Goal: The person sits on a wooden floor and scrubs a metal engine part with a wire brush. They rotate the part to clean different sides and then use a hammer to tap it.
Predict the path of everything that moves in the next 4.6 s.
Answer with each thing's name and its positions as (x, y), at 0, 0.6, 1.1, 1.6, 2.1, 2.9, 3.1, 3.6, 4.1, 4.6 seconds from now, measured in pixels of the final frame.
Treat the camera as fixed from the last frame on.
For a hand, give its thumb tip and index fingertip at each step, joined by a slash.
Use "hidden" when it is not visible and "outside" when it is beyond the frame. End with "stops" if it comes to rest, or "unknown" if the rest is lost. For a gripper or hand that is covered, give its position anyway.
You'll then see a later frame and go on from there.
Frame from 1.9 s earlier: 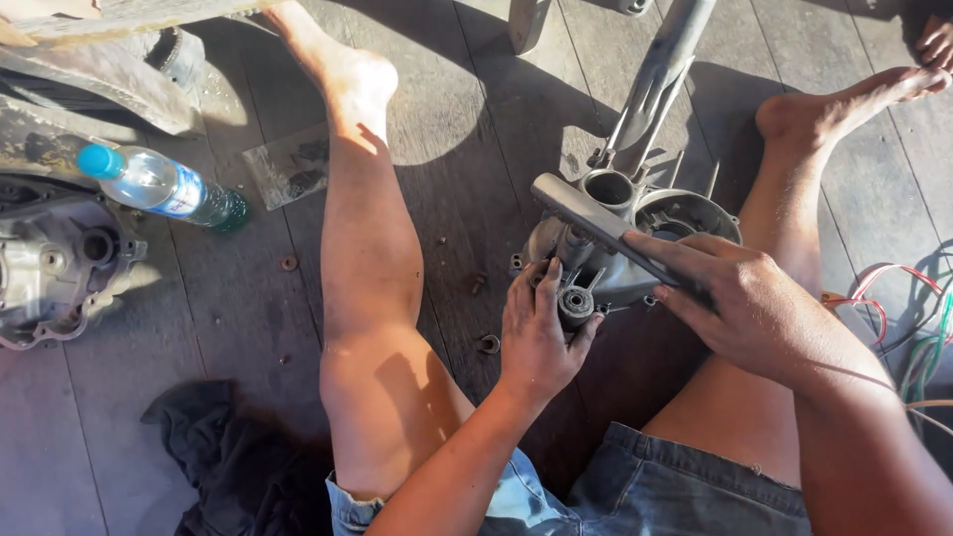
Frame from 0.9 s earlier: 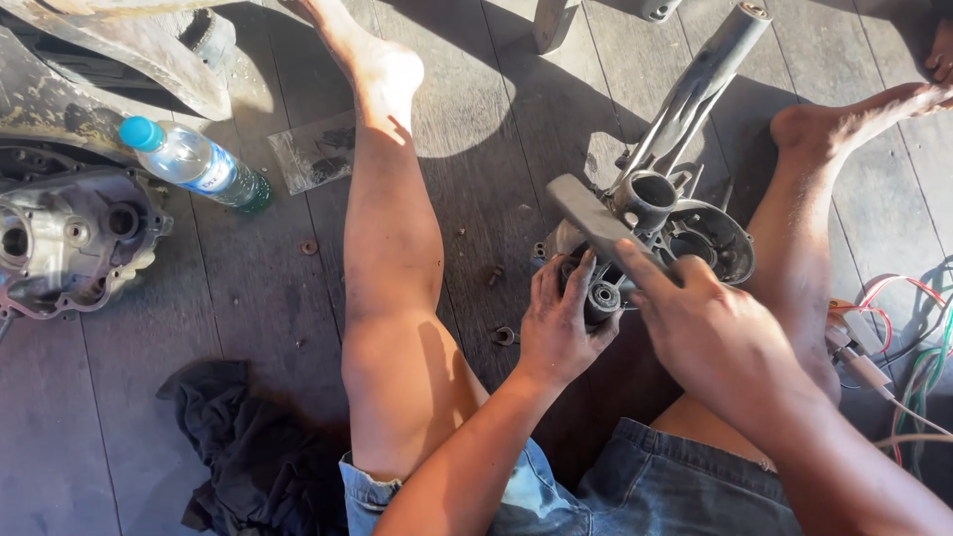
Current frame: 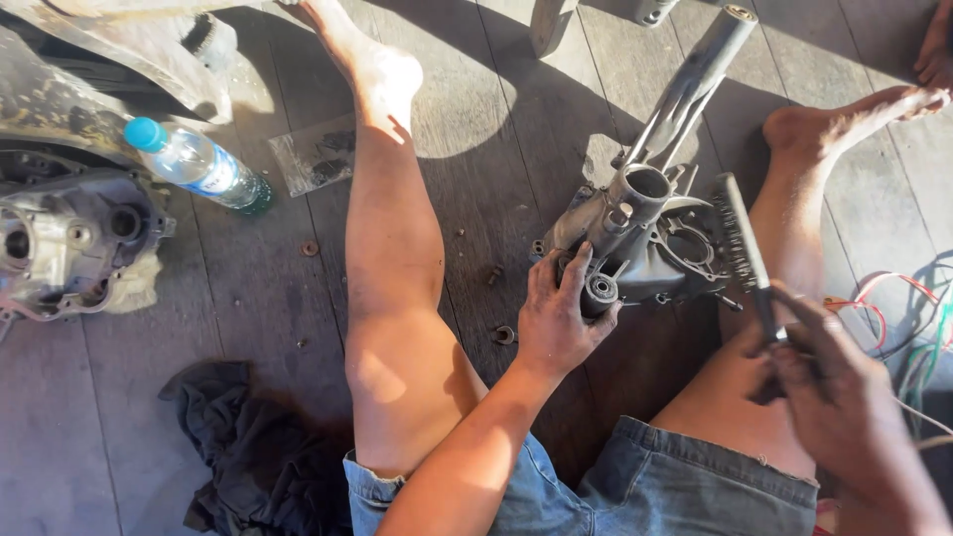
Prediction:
wire brush: (748, 268) (733, 220) (670, 207) stops
left hand: (613, 304)/(585, 245) (624, 311)/(576, 241) (615, 305)/(581, 241) (609, 307)/(580, 240) (599, 289)/(565, 236) (583, 268)/(570, 247) (565, 257)/(547, 225) (558, 247)/(561, 234) (575, 262)/(562, 244) (575, 260)/(567, 249)
right hand: (780, 358)/(768, 294) (706, 298)/(747, 247) (648, 279)/(681, 233) (643, 272)/(684, 232) (647, 273)/(678, 224) stops

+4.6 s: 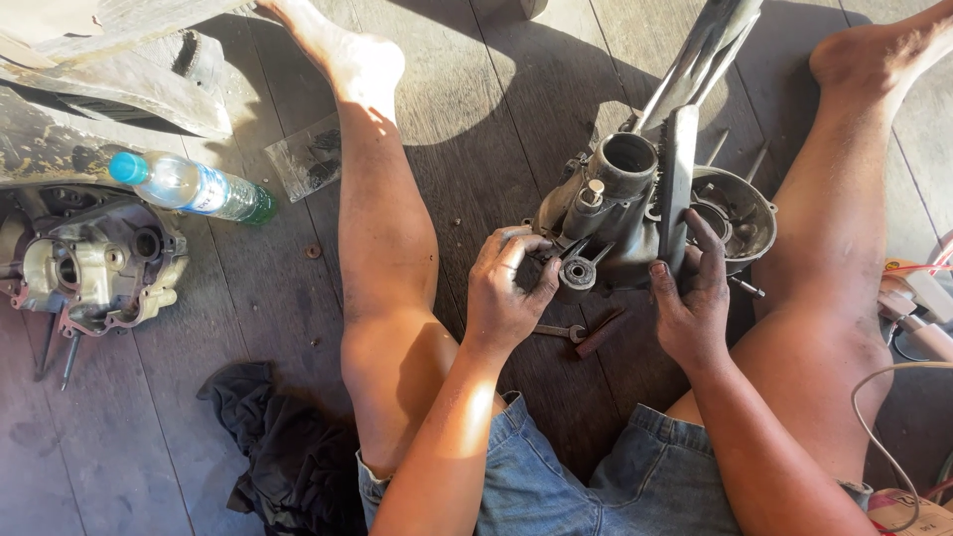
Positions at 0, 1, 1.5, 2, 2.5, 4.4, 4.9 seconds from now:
wire brush: (677, 191) (689, 188) (687, 185) (684, 184) (683, 185) (574, 370) (574, 370)
left hand: (559, 261)/(549, 250) (541, 233)/(541, 215) (532, 203)/(535, 181) (537, 226)/(544, 211) (539, 251)/(539, 228) (516, 257)/(525, 231) (517, 251)/(519, 227)
right hand: (657, 263)/(694, 211) (643, 259)/(717, 203) (648, 247)/(708, 197) (648, 254)/(703, 204) (649, 250)/(703, 200) (870, 23)/outside unknown

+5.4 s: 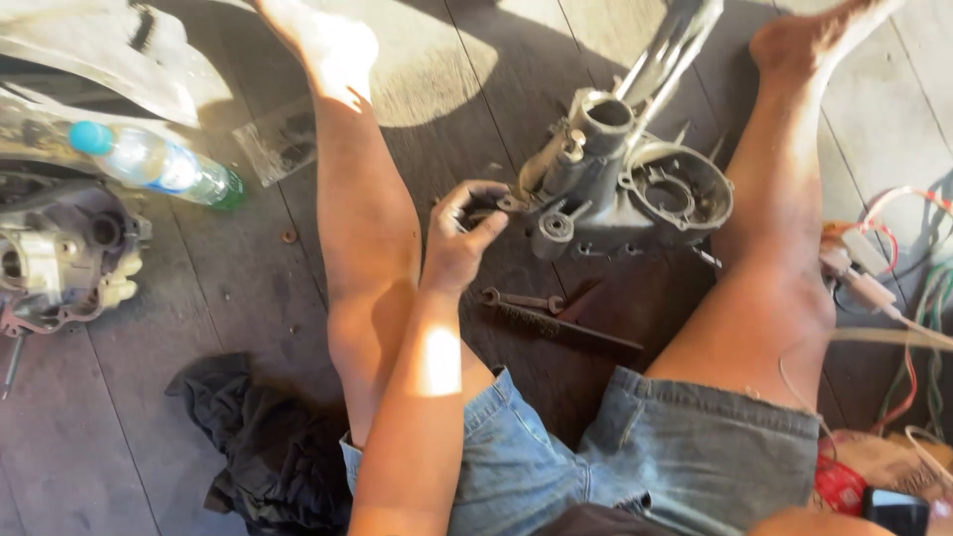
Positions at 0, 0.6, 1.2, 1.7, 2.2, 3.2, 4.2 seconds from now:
left hand: (508, 218)/(509, 194) (507, 218)/(518, 193) (500, 221)/(511, 201) (501, 227)/(505, 216) (507, 237)/(503, 221) (501, 214)/(504, 201) (518, 187)/(516, 176)
right hand: (797, 15)/outside (805, 14)/outside (755, 25)/outside (536, 303)/(540, 286) (528, 307)/(531, 283) (527, 325)/(528, 297) (526, 326)/(527, 300)

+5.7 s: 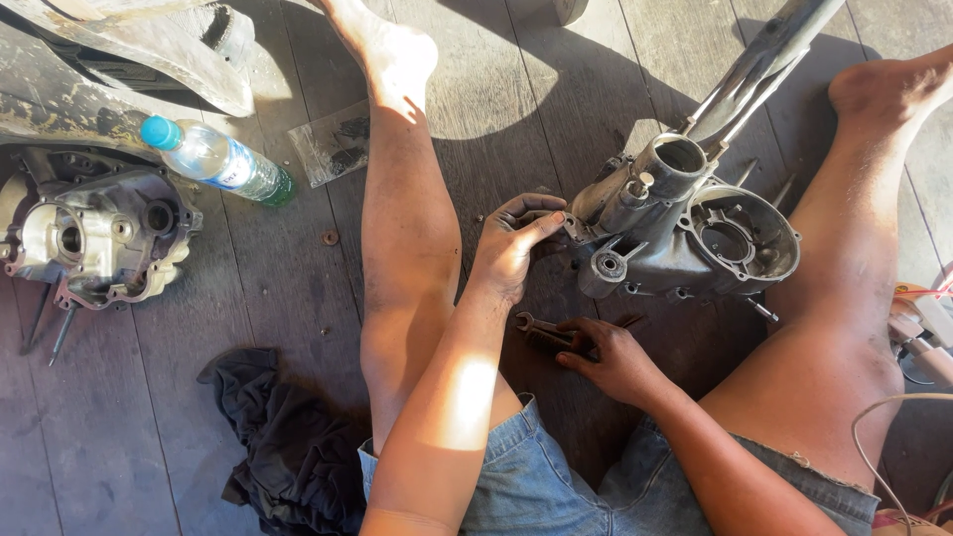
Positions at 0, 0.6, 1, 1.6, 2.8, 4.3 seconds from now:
wire brush: (560, 344) (560, 344) (571, 356) (626, 272) (540, 251) (553, 277)
left hand: (564, 214)/(559, 204) (543, 213)/(543, 193) (567, 252)/(585, 217) (561, 238)/(563, 203) (573, 235)/(570, 222) (584, 257)/(591, 263)
right hand: (558, 357)/(560, 330) (601, 374)/(601, 339) (604, 382)/(601, 343) (674, 314)/(685, 264) (600, 280)/(599, 239) (626, 308)/(625, 261)

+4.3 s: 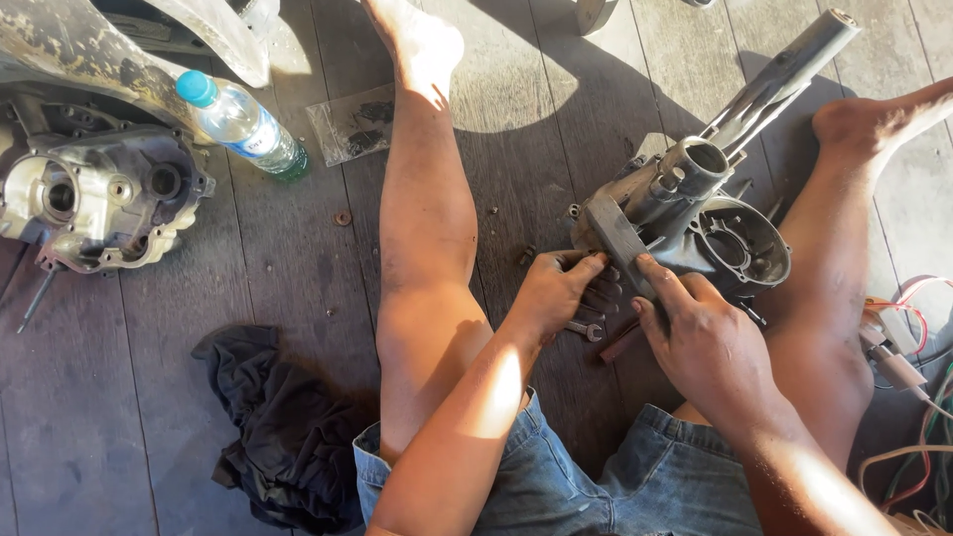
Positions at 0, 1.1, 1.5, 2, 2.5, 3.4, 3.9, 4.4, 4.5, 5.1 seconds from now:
wire brush: (628, 256) (635, 269) (624, 269) (641, 297) (592, 241) (672, 288) (654, 314) (623, 245) (628, 259) (645, 286)
metal engine casing with long arm: (689, 205) (695, 217) (699, 221) (698, 221) (691, 216) (699, 221) (698, 227) (701, 218) (698, 221) (706, 219)
left hand: (600, 258)/(603, 265) (580, 250)/(581, 277) (579, 247)/(579, 275) (579, 250)/(584, 269) (571, 251)/(579, 258) (587, 251)/(590, 268) (582, 253)/(592, 279) (592, 256)/(592, 282) (589, 255)/(590, 280) (591, 249)/(599, 272)
right hand: (643, 306)/(644, 262) (652, 318)/(647, 273) (639, 322)/(636, 279) (656, 351)/(653, 302) (612, 293)/(610, 245) (675, 345)/(681, 293) (672, 365)/(671, 322) (637, 299)/(638, 257) (645, 317)/(645, 272) (655, 337)/(660, 296)

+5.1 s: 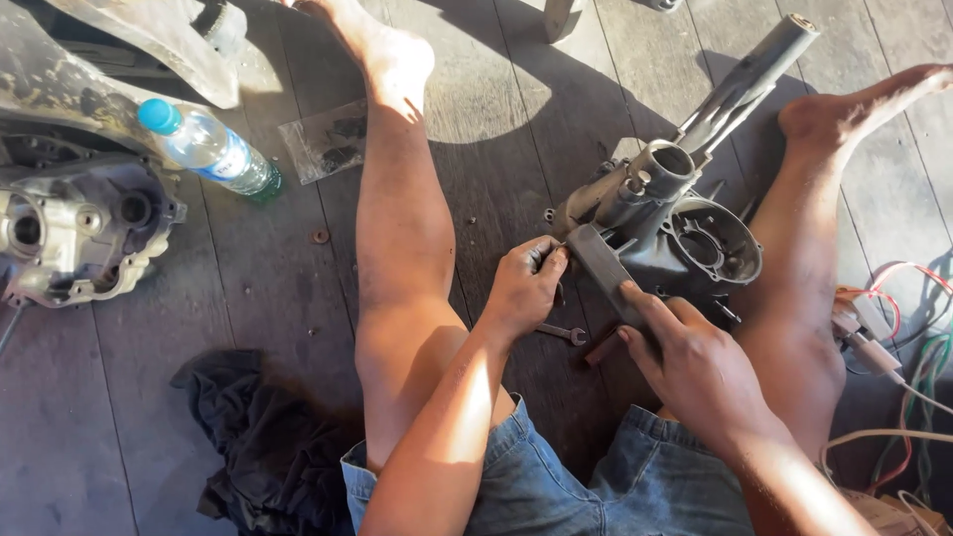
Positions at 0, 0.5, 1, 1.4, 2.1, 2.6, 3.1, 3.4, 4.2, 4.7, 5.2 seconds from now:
wire brush: (610, 280) (599, 269) (591, 264) (587, 262) (556, 226) (553, 227) (560, 234) (571, 269) (613, 305) (618, 298) (646, 295)
metal engine casing with long arm: (664, 210) (662, 208) (658, 206) (661, 208) (656, 206) (655, 208) (653, 214) (649, 216) (664, 215) (647, 224) (646, 231)
left hand: (557, 246)/(568, 268) (557, 249)/(566, 274) (553, 251)/(565, 274) (548, 248)/(560, 272) (541, 245)/(553, 270) (539, 258)/(548, 274) (538, 264)/(548, 274) (530, 262)/(544, 266) (577, 266)/(555, 249) (559, 266)/(543, 271) (552, 285)/(545, 300)
right hand: (623, 328)/(626, 288) (610, 318)/(609, 275) (602, 310)/(601, 271) (602, 312)/(599, 273) (574, 281)/(572, 241) (574, 281)/(572, 240) (581, 291)/(578, 249) (584, 323)/(585, 279) (616, 357)/(627, 314) (617, 348)/(629, 308) (628, 351)/(658, 302)

